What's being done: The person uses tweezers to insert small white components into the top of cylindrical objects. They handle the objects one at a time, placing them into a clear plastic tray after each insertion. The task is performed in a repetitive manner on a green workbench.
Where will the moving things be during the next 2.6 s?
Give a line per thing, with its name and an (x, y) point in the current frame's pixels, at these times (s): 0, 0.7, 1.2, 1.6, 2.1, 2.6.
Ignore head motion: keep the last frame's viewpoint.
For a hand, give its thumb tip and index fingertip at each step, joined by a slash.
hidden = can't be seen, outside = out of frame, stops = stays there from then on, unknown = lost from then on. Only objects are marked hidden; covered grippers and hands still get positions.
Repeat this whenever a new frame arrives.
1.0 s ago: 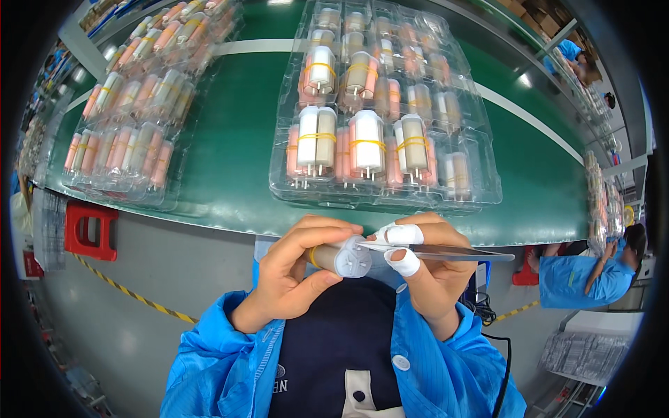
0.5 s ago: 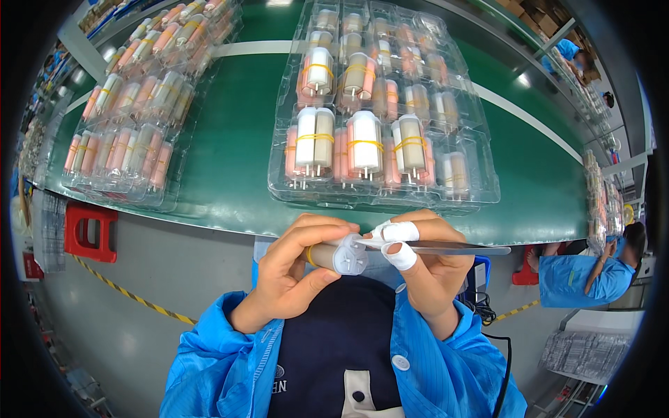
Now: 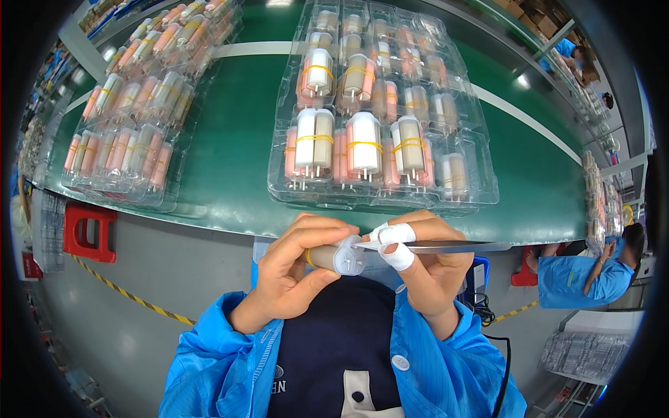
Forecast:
metal tweezers with white tips: (433, 247) (454, 245) (434, 246) (430, 254) (423, 273) (427, 262)
left hand: (341, 278)/(345, 232) (337, 273)/(337, 222) (347, 267)/(343, 221) (339, 261)/(340, 233) (348, 256)/(330, 245) (346, 267)/(336, 244)
right hand: (382, 251)/(386, 235) (400, 248)/(409, 227) (393, 249)/(395, 231) (381, 259)/(387, 234) (364, 274)/(375, 251) (375, 266)/(381, 243)

